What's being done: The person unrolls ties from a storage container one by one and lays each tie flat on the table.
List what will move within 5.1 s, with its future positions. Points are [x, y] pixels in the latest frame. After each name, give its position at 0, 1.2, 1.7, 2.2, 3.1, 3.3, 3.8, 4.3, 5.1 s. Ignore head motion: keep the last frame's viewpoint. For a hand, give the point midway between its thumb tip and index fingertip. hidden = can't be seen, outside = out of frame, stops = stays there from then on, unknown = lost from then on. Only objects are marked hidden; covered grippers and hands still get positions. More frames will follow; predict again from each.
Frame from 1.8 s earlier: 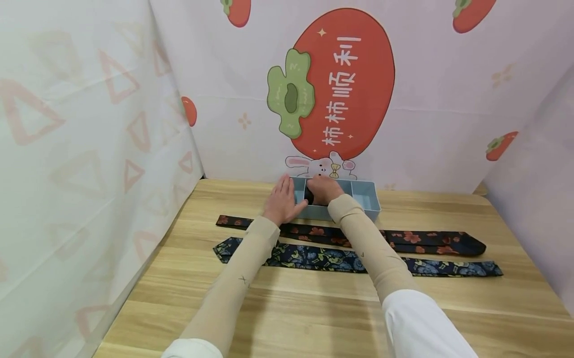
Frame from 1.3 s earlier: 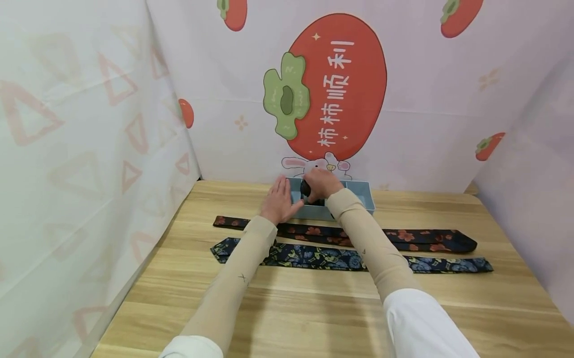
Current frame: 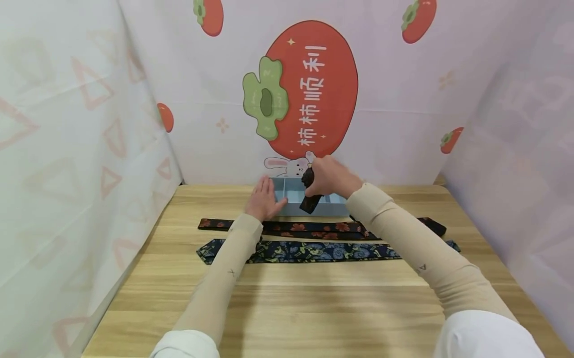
dark maroon patterned tie: [309, 191] [313, 265] [311, 277] [312, 277] [318, 282] [321, 281] [326, 281] stops
right hand: [308, 187] [322, 263] [318, 275] [317, 277] [325, 275] [326, 276] [339, 277] [351, 273] [329, 272]

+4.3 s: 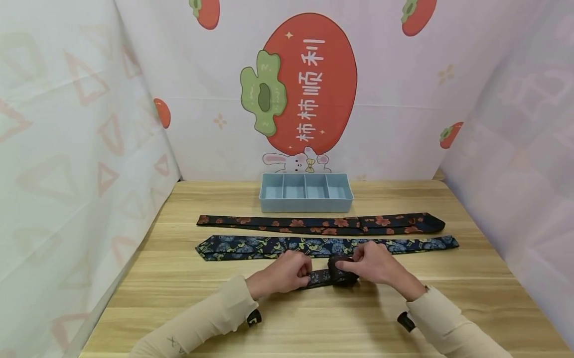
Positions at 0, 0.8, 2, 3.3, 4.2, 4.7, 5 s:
left hand: [312, 279] [308, 281] [295, 278] [281, 279] [271, 280] unknown
right hand: [349, 269] [327, 267] [337, 271] [356, 267] [378, 268] [362, 269] [370, 269]

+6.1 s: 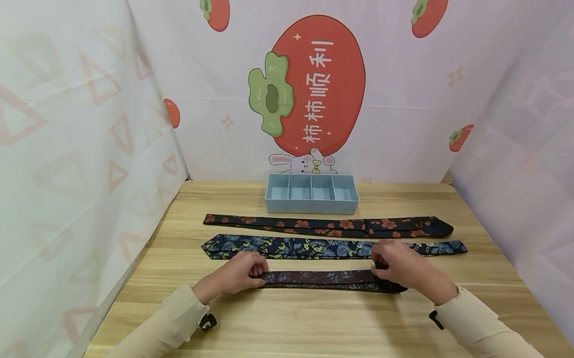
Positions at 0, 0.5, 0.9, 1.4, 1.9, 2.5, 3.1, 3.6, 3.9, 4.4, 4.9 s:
left hand: [266, 281] [264, 281] [258, 280] [258, 281] [256, 280] [253, 281] [250, 281] [249, 281] [248, 281] [244, 281] [241, 282]
right hand: [377, 271] [390, 273] [399, 272] [383, 272] [398, 272] [401, 269] [405, 274] [417, 275] [403, 273] [409, 277] [427, 277]

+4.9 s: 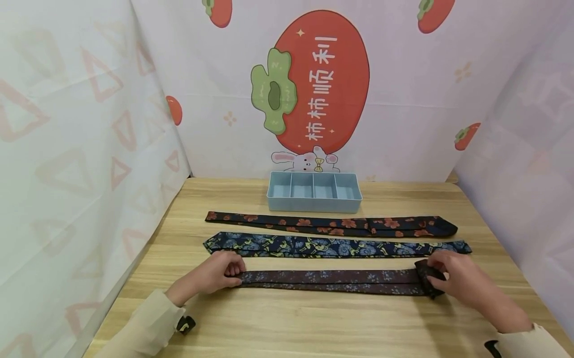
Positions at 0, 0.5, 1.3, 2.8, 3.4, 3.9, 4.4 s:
left hand: [242, 280] [239, 280] [230, 279] [218, 277] [212, 276] stops
right hand: [429, 278] [423, 273] [429, 275] [443, 275] [436, 279] [466, 274] [449, 280]

